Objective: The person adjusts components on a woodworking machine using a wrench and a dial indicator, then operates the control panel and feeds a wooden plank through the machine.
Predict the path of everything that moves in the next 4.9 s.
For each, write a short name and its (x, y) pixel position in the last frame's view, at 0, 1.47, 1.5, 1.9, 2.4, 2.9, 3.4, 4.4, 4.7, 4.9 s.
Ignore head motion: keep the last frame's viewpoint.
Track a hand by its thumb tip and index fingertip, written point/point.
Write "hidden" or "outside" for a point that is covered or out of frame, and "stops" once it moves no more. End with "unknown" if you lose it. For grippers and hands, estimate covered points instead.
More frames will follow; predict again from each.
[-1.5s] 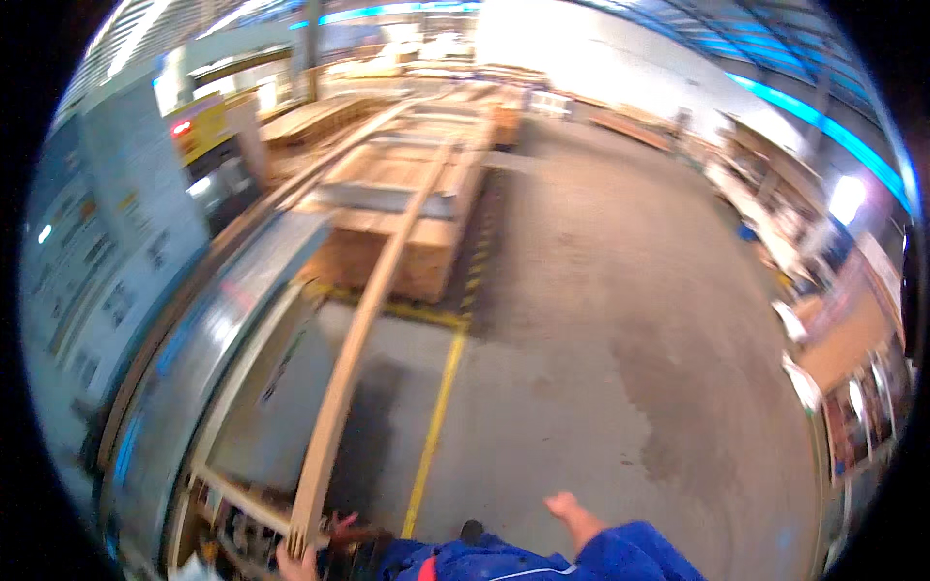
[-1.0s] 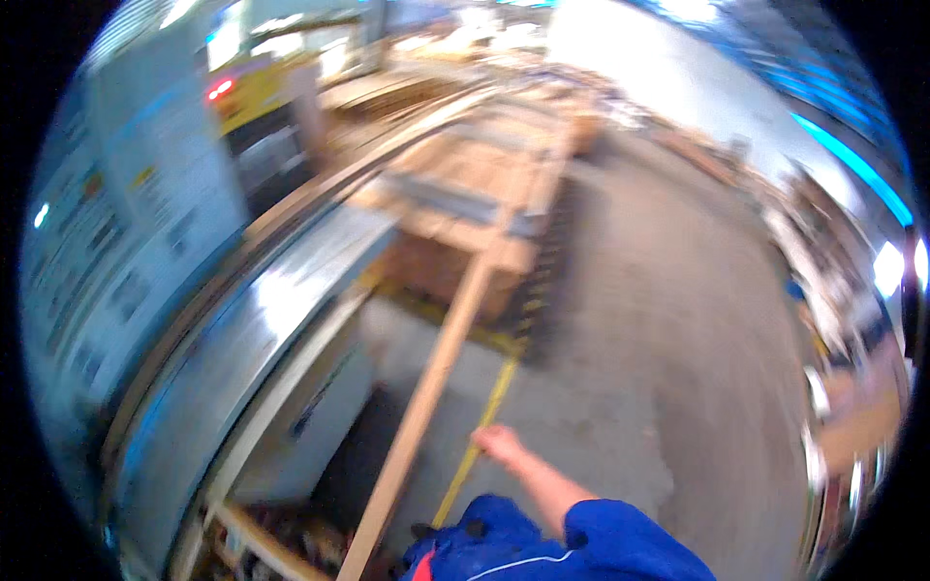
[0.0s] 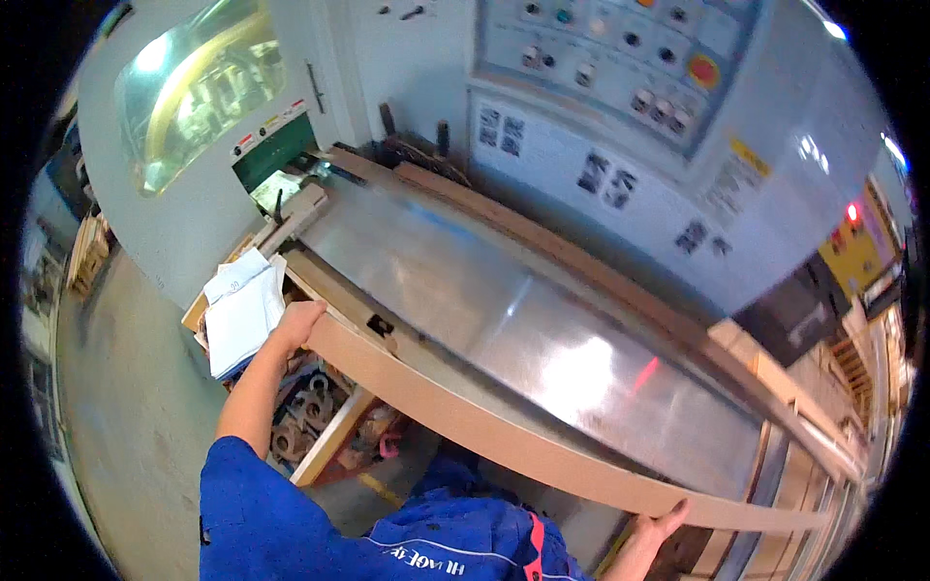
long wooden plank: (538, 458) (577, 348) (581, 347) (555, 314) (525, 293) (524, 292) (494, 263) (535, 289) (508, 287) (508, 287)
left hand: (325, 306)/(323, 313) (448, 232)/(420, 214) (449, 230)/(421, 213) (460, 224)/(433, 213) (457, 216)/(425, 205) (453, 216)/(422, 205) (414, 199)/(388, 188) (435, 210)/(406, 196) stops
right hand: (683, 497)/(679, 486) (653, 174)/(675, 136) (658, 168)/(678, 129) (689, 177)/(695, 135) (668, 161)/(670, 115) (638, 221)/(641, 179) (568, 312)/(563, 289) (463, 249)/(465, 233) (542, 102)/(555, 60) (561, 67)/(573, 24)

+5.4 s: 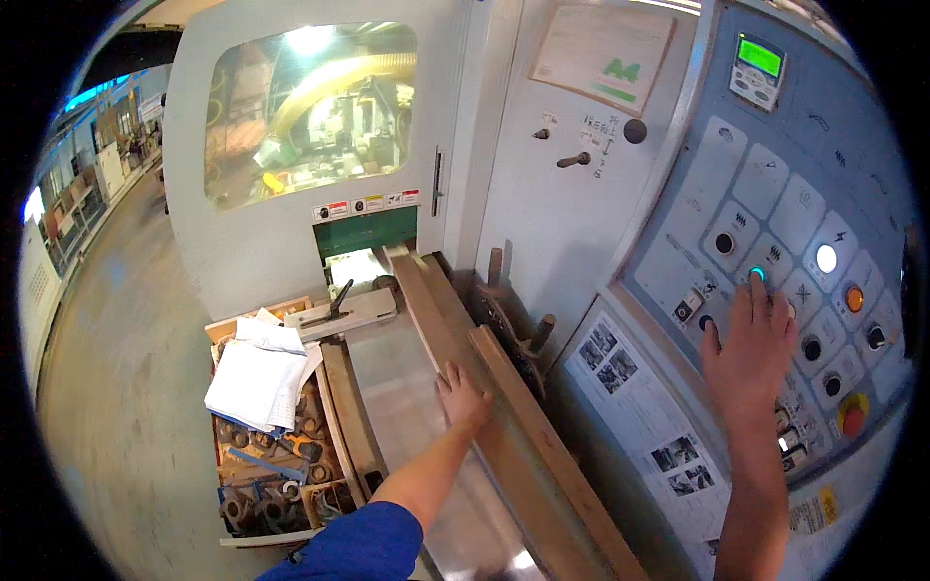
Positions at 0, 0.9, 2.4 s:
long wooden plank: (516, 479) (485, 468) (192, 311)
left hand: (489, 392)/(458, 365) (426, 467)/(430, 428) (124, 407)/(123, 408)
right hand: (720, 329)/(750, 288) outside/(515, 575) (162, 341)/(170, 333)

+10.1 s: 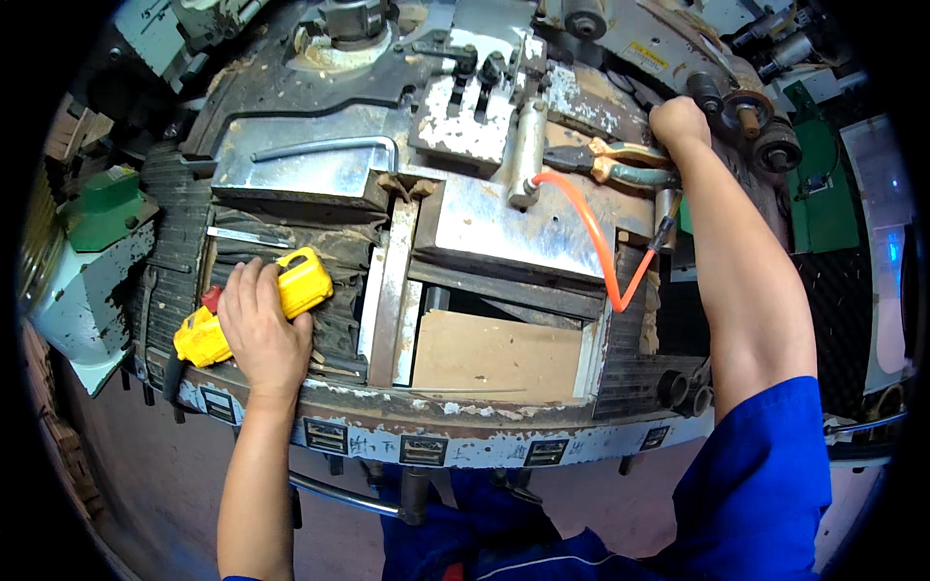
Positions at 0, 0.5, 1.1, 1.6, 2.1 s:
left hand: (292, 312)/(272, 265) (297, 314)/(276, 273) (307, 306)/(284, 264) (311, 313)/(286, 270) (319, 326)/(289, 288)
right hand: (661, 113)/(668, 112) (626, 243)/(643, 218) (492, 215)/(511, 219) (497, 228)/(518, 240) (504, 243)/(526, 260)

